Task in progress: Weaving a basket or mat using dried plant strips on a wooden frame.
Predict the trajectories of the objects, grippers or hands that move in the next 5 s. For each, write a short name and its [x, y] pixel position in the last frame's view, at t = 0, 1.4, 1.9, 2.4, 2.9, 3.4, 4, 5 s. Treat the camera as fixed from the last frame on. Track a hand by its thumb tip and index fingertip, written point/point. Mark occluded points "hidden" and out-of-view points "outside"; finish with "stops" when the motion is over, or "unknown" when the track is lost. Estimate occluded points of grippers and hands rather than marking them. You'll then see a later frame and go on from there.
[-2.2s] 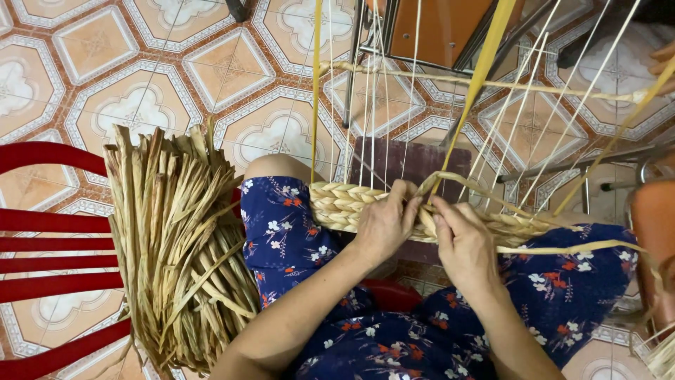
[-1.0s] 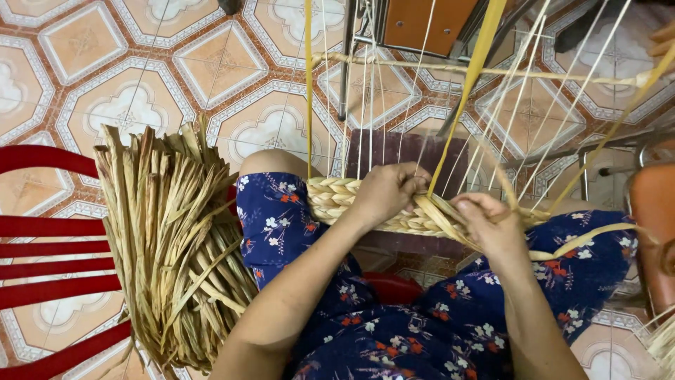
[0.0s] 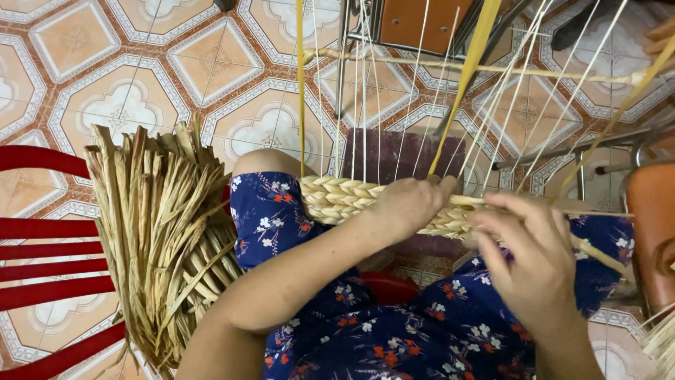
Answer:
pale dried plant strip: [585, 248] [561, 214] [537, 220] [561, 211] [581, 224] [571, 220] [582, 226] [519, 170]
left hand: [425, 201]/[437, 190] [441, 196]/[451, 186] [437, 187]/[439, 182] [441, 187]/[431, 191] [444, 185]/[445, 185] [451, 187]/[453, 187] [452, 207]/[455, 199] [459, 192]/[455, 191]
right hand: [467, 233]/[467, 219] [465, 204]/[476, 190] [452, 233]/[461, 226] [454, 192]/[459, 174] [499, 197]/[490, 189] [480, 208]/[489, 205] [479, 213]/[479, 207] [517, 201]/[502, 196]

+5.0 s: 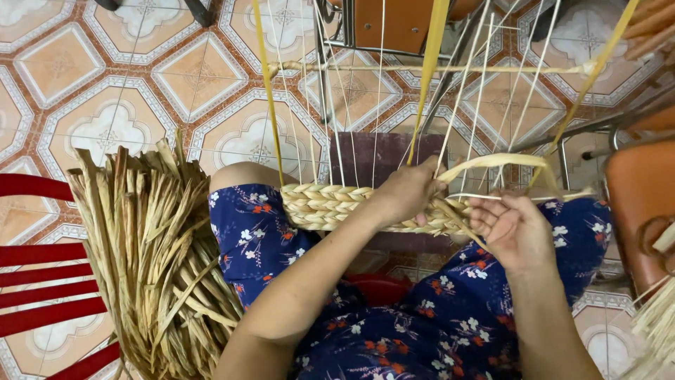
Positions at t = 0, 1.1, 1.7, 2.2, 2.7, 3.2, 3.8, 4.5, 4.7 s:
pale dried plant strip: [506, 159] [503, 274] [556, 217] [567, 238] [470, 206] [471, 205] [577, 218] [509, 234] [486, 228]
left hand: [447, 187]/[444, 186] [453, 207]/[455, 200] [457, 194]/[451, 200] [451, 198]/[447, 202] [447, 196]/[451, 184] [449, 180]/[446, 180] [454, 199]/[452, 192] [470, 186]/[468, 187] [438, 195]/[443, 172]
right hand: [508, 191]/[492, 187] [464, 201]/[470, 196] [634, 232]/[612, 228] [464, 230]/[470, 204] [473, 203]/[488, 209] [467, 227]/[470, 223] [483, 179]/[480, 175] [482, 202]/[493, 205] [491, 197]/[508, 194]

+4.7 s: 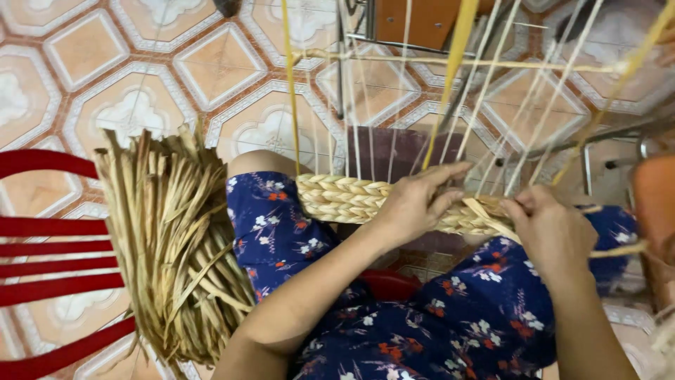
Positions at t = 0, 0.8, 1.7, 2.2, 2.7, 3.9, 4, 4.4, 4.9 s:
woven basket panel on frame: [422, 206] [431, 216] [446, 211] [437, 210] [429, 219] [429, 219] [429, 219] [429, 219] [426, 213]
long dried plant strip: hidden hidden hidden hidden [267, 218] [532, 258] [541, 261] [524, 265] [620, 310]
pale dried plant strip: [506, 232] [502, 262] [502, 262] [502, 262] [502, 262] [502, 262] [502, 262] [544, 289] [534, 278]
left hand: [458, 197]/[465, 175] [308, 172]/[299, 138] [204, 180]/[200, 166] [210, 224]/[204, 224] [381, 188]/[386, 133] [552, 278]/[569, 238] [550, 269]/[559, 242] [495, 219]/[495, 220] [478, 208]/[479, 194]
right hand: [510, 204]/[529, 203] [599, 186]/[631, 137] [569, 217]/[561, 201] [545, 219]/[535, 212] [429, 207]/[424, 182] [580, 274]/[568, 256] [561, 264]/[550, 250] [617, 270]/[600, 258] [656, 279]/[636, 269]

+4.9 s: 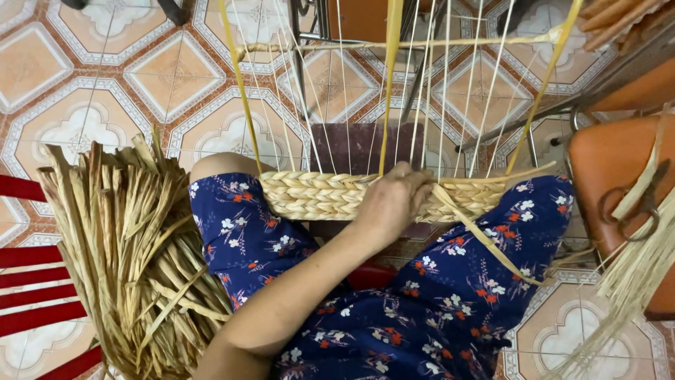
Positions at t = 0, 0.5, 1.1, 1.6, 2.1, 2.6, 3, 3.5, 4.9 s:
long dried plant strip: [564, 259] [557, 243] [549, 252] [498, 157] [528, 171] [517, 229] [491, 200] [561, 165] [601, 193]
left hand: [430, 186]/[430, 173] [436, 187]/[429, 187] [431, 175]/[430, 174] [448, 177]/[439, 182] [447, 180]/[449, 185] [463, 181]/[467, 178] [454, 174]/[456, 163] [463, 176]/[454, 180] [457, 187]/[470, 182]
right hand: [588, 225]/[572, 219] [453, 183]/[452, 171] [443, 210]/[454, 197] [493, 186]/[496, 172] [536, 151]/[530, 160] [500, 195]/[502, 190] [486, 216]/[502, 200] [497, 195]/[493, 182] [512, 194]/[512, 176]

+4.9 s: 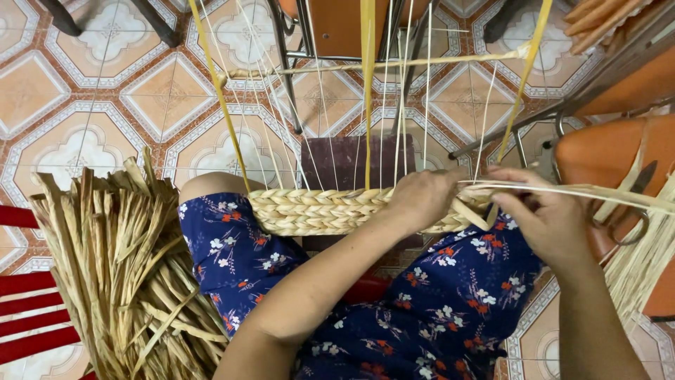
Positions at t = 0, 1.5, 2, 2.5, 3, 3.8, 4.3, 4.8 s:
long dried plant strip: [585, 191] [589, 108] [530, 138] [523, 250] [486, 210] [555, 98] [560, 152] [589, 176]
left hand: [445, 190]/[458, 185] [468, 183]/[461, 185] [464, 188]/[466, 184] [482, 189]/[486, 190] [470, 184]/[466, 179] [487, 194]/[473, 193] [483, 185]/[484, 181] [480, 168]/[478, 169]
right hand: [497, 195]/[497, 177] [578, 221]/[578, 209] [524, 167]/[517, 165] [509, 198]/[517, 188] [483, 223]/[500, 206] [489, 167]/[496, 156] [496, 166]/[489, 145] [574, 181]/[581, 172]

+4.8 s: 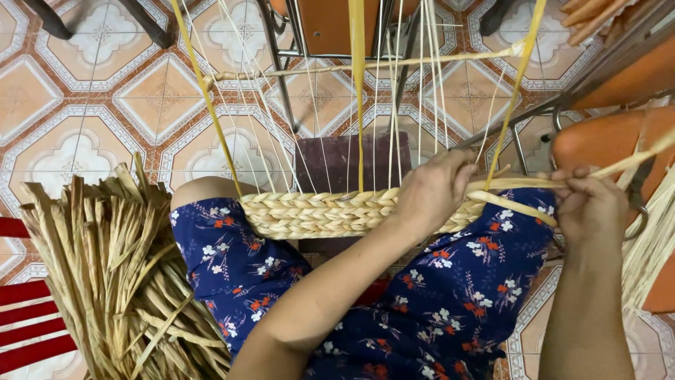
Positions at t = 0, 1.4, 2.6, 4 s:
long dried plant strip: [585, 177] [480, 108] [389, 242] [337, 106]
left hand: [474, 170]/[473, 172] [475, 197]/[479, 182] [415, 234]/[411, 243] [428, 189]/[431, 163]
right hand: [570, 181]/[577, 172] [494, 191]/[495, 186] [486, 197]/[467, 176] [468, 177]/[465, 175]

